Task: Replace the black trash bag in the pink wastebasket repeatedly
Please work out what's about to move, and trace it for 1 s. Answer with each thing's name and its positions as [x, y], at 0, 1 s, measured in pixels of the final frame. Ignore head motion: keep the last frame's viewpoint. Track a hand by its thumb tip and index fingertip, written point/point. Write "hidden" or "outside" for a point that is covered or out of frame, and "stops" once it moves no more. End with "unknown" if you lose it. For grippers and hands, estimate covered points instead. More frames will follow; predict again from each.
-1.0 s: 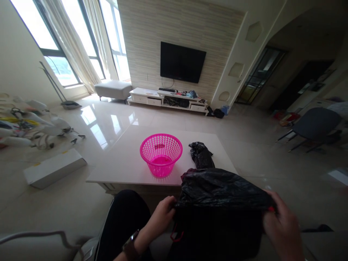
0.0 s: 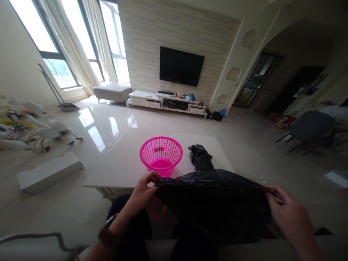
open black trash bag liner: [215, 204] [197, 151]
left hand: [161, 184]/[160, 181] [146, 146]/[149, 124]
right hand: [264, 189]/[262, 187] [260, 112]/[257, 113]

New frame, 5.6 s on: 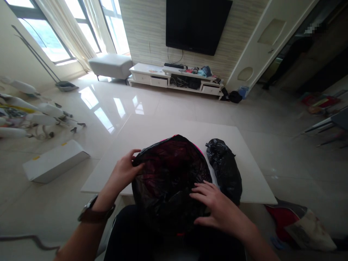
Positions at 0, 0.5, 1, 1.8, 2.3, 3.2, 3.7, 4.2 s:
open black trash bag liner: [171, 181] [168, 173] [172, 174] [173, 164] [175, 161] [176, 169] [177, 176] [177, 174]
pink plastic wastebasket: [174, 170] [174, 170] [174, 170] [176, 176] [176, 177] [176, 178] [176, 174] [176, 173]
left hand: [145, 161]/[142, 149] [179, 171]/[183, 174] [187, 173]/[186, 172] [156, 135]/[151, 142] [160, 138]/[159, 143] [153, 199]/[156, 175] [146, 203]/[153, 203] [145, 197]/[151, 193]
right hand: [193, 225]/[188, 196] [193, 207]/[187, 199] [191, 212]/[190, 189] [206, 151]/[203, 148] [203, 148]/[200, 145] [203, 199]/[200, 184] [211, 198]/[205, 200] [211, 197]/[205, 190]

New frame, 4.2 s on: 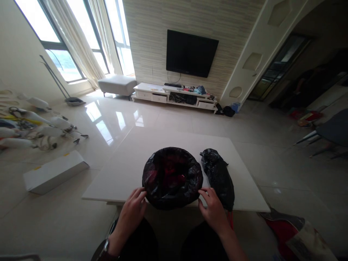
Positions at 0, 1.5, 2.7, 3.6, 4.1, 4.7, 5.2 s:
left hand: [144, 198]/[149, 195] [161, 205]/[167, 188] [146, 177]/[150, 173] [150, 181]/[151, 175] [160, 203]/[163, 190] [133, 204]/[129, 191] [132, 220]/[128, 211]
right hand: [202, 198]/[197, 192] [196, 206]/[189, 190] [199, 189]/[193, 183] [197, 189]/[196, 182] [205, 196]/[208, 182] [214, 229]/[214, 217] [215, 226]/[214, 218]

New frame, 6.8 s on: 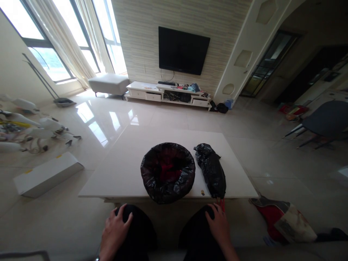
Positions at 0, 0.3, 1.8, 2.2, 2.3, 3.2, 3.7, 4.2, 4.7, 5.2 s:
cinched black bag with red drawstring: [210, 170] [210, 170] [210, 170] [210, 170] [210, 170] [211, 170] [218, 166] [213, 170] [221, 161] [221, 160]
left hand: [129, 212]/[125, 205] [129, 212]/[126, 205] [129, 212]/[125, 205] [129, 212]/[125, 205] [129, 212]/[125, 205] [128, 213]/[124, 206] [129, 213]/[124, 205] [128, 213]/[124, 205] [129, 213]/[124, 205] [141, 221]/[145, 210]

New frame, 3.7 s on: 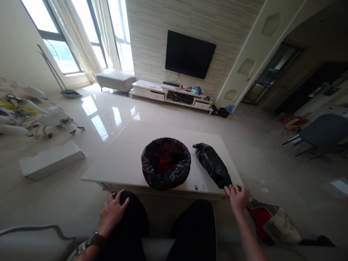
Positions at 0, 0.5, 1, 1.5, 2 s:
cinched black bag with red drawstring: [213, 165] [208, 168] [215, 159] [216, 158] [216, 161]
left hand: [126, 197]/[123, 191] [126, 197]/[123, 191] [127, 197]/[123, 191] [137, 204]/[142, 196] [222, 189]/[227, 185]
right hand: [231, 186]/[234, 187] [216, 193]/[221, 192] [230, 172]/[229, 174] [232, 171]/[233, 173] [231, 181]/[231, 183]

